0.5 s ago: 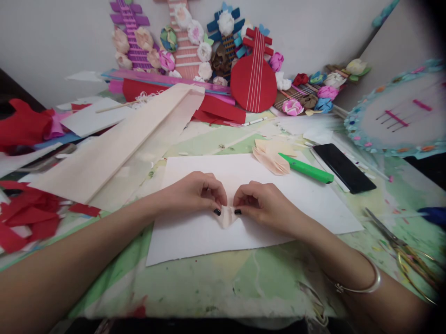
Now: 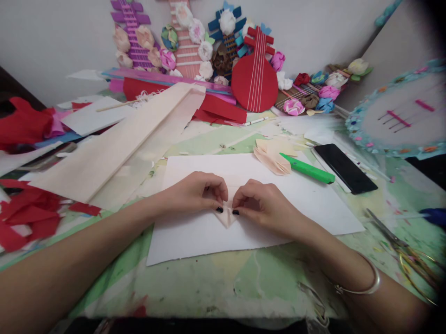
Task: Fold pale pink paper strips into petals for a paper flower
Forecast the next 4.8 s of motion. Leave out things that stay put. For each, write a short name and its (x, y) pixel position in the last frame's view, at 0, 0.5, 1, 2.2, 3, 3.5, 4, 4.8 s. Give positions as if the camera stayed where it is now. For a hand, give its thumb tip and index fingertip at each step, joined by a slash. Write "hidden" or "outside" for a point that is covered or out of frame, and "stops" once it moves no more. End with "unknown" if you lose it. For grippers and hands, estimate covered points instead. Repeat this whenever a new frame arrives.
small pale pink paper piece: (229, 205) (228, 206) (227, 207) (227, 209) (223, 207) (222, 206) (230, 207) (219, 205)
left hand: (221, 205)/(224, 203) (220, 206)/(224, 205) (218, 205)/(224, 205) (223, 222)/(218, 220) (223, 257)/(231, 231) (238, 259)/(233, 227) (224, 255)/(227, 231) (218, 251)/(224, 232)
right hand: (240, 209)/(234, 210) (238, 210)/(232, 211) (236, 210)/(230, 211) (238, 210)/(223, 216) (238, 209)/(225, 206) (236, 209)/(227, 204) (251, 218)/(242, 210) (227, 210)/(225, 213)

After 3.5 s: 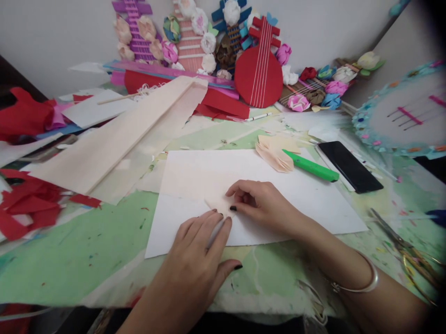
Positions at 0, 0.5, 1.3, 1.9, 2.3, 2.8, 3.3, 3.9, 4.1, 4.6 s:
small pale pink paper piece: (222, 201) (229, 203) (219, 201) (218, 206) (223, 215) (222, 216) (224, 216) (229, 214) (227, 204) (231, 196)
left hand: (236, 255)/(232, 222) (223, 250)/(226, 226) (217, 246)/(224, 227) (217, 252)/(228, 229) (217, 254)/(229, 233) (216, 254)/(228, 233) (217, 255)/(228, 235) (219, 255)/(230, 230) (222, 253)/(227, 224) (216, 201)/(223, 195)
right hand: (236, 204)/(227, 200) (251, 214)/(242, 206) (227, 206)/(225, 209) (224, 210)/(224, 214) (229, 211)/(227, 216) (227, 211)/(223, 217) (227, 211)/(225, 213) (234, 203)/(229, 205) (236, 234)/(236, 213) (244, 207)/(237, 212)

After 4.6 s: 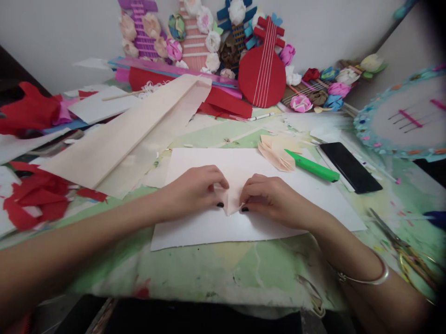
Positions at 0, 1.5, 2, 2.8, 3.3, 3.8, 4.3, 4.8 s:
left hand: (220, 198)/(226, 192) (216, 197)/(222, 199) (216, 196)/(224, 202) (219, 197)/(225, 203) (220, 197)/(226, 203) (219, 196)/(224, 200) (222, 203)/(223, 202) (226, 216)/(224, 201)
right hand: (247, 205)/(239, 209) (241, 200)/(234, 201) (241, 199)/(234, 201) (240, 200)/(233, 202) (239, 200)/(232, 202) (237, 199)/(226, 203) stops

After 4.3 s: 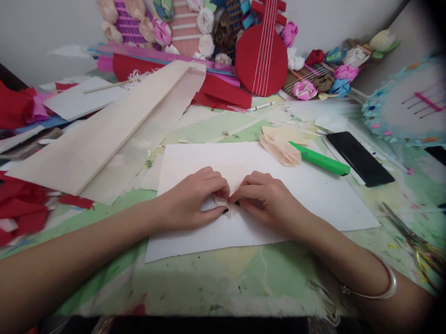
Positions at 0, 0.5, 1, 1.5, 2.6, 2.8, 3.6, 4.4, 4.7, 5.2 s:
small pale pink paper piece: (231, 195) (231, 195) (231, 199) (230, 199) (230, 203) (232, 206) (231, 201) (231, 197) (230, 194) (233, 192)
left hand: (223, 204)/(224, 203) (228, 218)/(225, 202) (220, 204)/(224, 200) (219, 197)/(224, 201) (223, 197)/(229, 204) (227, 204)/(229, 209) (226, 228)/(227, 215) (225, 239)/(235, 216) (227, 240)/(235, 216) (227, 255)/(235, 217)
right hand: (241, 201)/(231, 207) (241, 201)/(230, 205) (240, 200)/(233, 197) (240, 199)/(236, 198) (241, 199)/(235, 202) (240, 200)/(237, 202) (240, 198)/(235, 201) (239, 197)/(236, 200) (239, 198)/(236, 197) (242, 199)/(238, 191)

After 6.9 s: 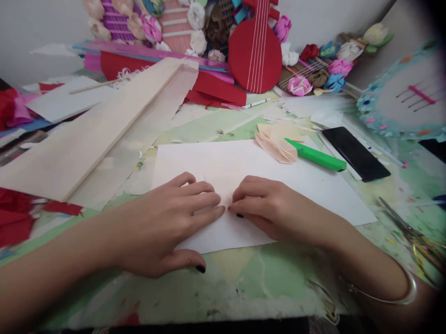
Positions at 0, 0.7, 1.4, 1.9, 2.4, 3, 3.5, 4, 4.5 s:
small pale pink paper piece: (226, 191) (219, 188) (220, 185) (215, 186) (234, 180) (224, 191) (222, 188) (222, 193) (221, 195)
left hand: (208, 252)/(227, 214) (199, 219)/(205, 203) (211, 198)/(219, 167) (195, 184)/(212, 165) (214, 213)/(225, 187) (207, 196)/(219, 198) (209, 198)/(217, 205) (211, 200)/(219, 210) (210, 200)/(216, 210)
right hand: (244, 209)/(235, 220) (243, 216)/(235, 224) (240, 217)/(229, 221) (242, 218)/(236, 221) (260, 180)/(256, 184) (244, 201)/(233, 197) (241, 198)/(232, 206) (241, 201)/(236, 209) (243, 203)/(228, 215)

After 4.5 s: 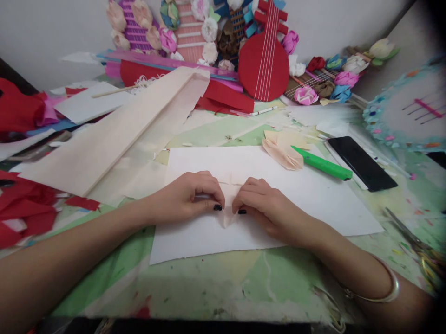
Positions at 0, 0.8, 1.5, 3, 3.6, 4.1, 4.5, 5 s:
right hand: (250, 207)/(236, 218) (241, 207)/(234, 212) (238, 209)/(234, 210) (239, 212)/(235, 213) stops

